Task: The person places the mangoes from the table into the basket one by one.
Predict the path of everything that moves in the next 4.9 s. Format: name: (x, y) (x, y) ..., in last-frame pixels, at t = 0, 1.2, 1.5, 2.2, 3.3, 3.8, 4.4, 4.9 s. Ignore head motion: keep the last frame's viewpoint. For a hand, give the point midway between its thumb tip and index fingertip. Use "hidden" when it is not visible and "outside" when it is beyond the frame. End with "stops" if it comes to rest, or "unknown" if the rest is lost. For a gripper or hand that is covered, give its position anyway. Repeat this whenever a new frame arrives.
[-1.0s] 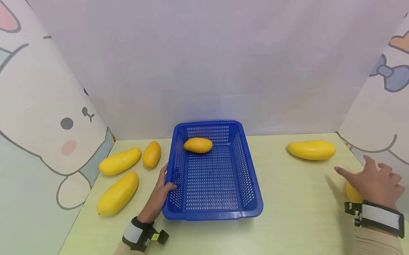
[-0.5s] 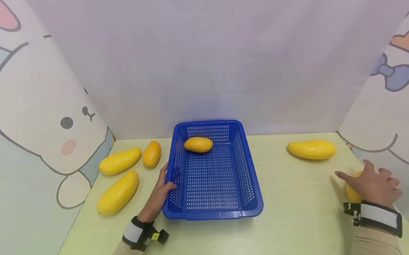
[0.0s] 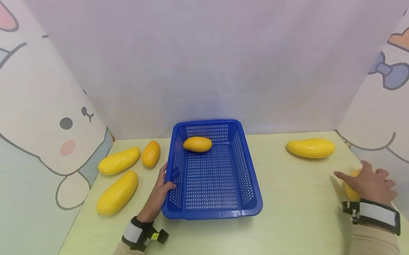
large yellow mango: (357, 186) (358, 185) (359, 182) (360, 174) (354, 162) (350, 160) (343, 158) (335, 155)
right hand: (352, 167) (355, 168) (355, 165) (356, 157) (347, 147) (343, 145) (335, 142) (326, 142)

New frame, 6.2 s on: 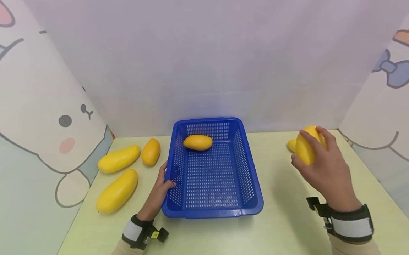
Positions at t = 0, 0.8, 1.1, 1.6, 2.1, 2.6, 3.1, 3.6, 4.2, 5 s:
large yellow mango: (310, 151) (287, 153) (278, 156) (267, 160) (260, 162) (251, 161) (240, 152) (229, 143) (219, 137) (217, 136)
right hand: (299, 144) (277, 153) (268, 157) (258, 162) (252, 165) (244, 164) (232, 158) (222, 148) (212, 139) (210, 135)

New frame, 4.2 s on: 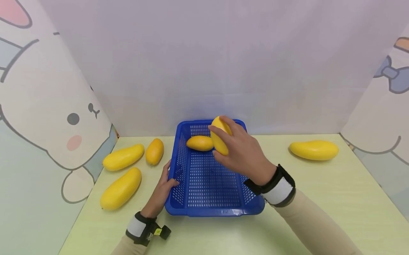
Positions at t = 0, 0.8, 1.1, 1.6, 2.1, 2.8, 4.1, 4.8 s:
large yellow mango: (222, 137) (220, 137) (220, 136) (220, 139) (224, 142) (225, 145) (226, 151) (227, 153)

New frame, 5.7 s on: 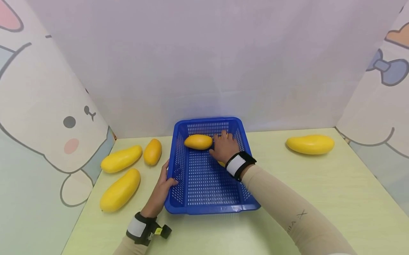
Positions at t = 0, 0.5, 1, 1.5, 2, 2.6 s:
right hand: (215, 144) (213, 142) (209, 141) (205, 138) (204, 137) (208, 136)

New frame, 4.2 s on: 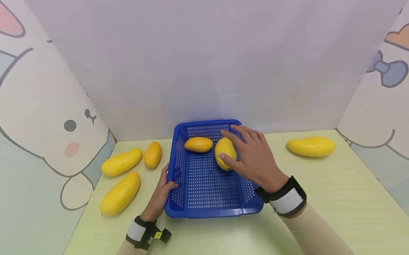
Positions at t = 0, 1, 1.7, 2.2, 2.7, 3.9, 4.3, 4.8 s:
right hand: (225, 144) (241, 143) (246, 143) unknown

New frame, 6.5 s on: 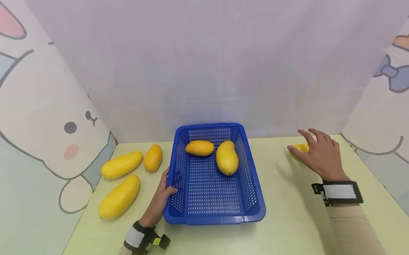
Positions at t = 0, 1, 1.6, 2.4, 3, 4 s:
long yellow mango: (314, 152) (314, 152) (314, 152) (313, 150) (314, 149) (318, 144)
right hand: (296, 140) (298, 148) (300, 151) (299, 149) (299, 149) (303, 143)

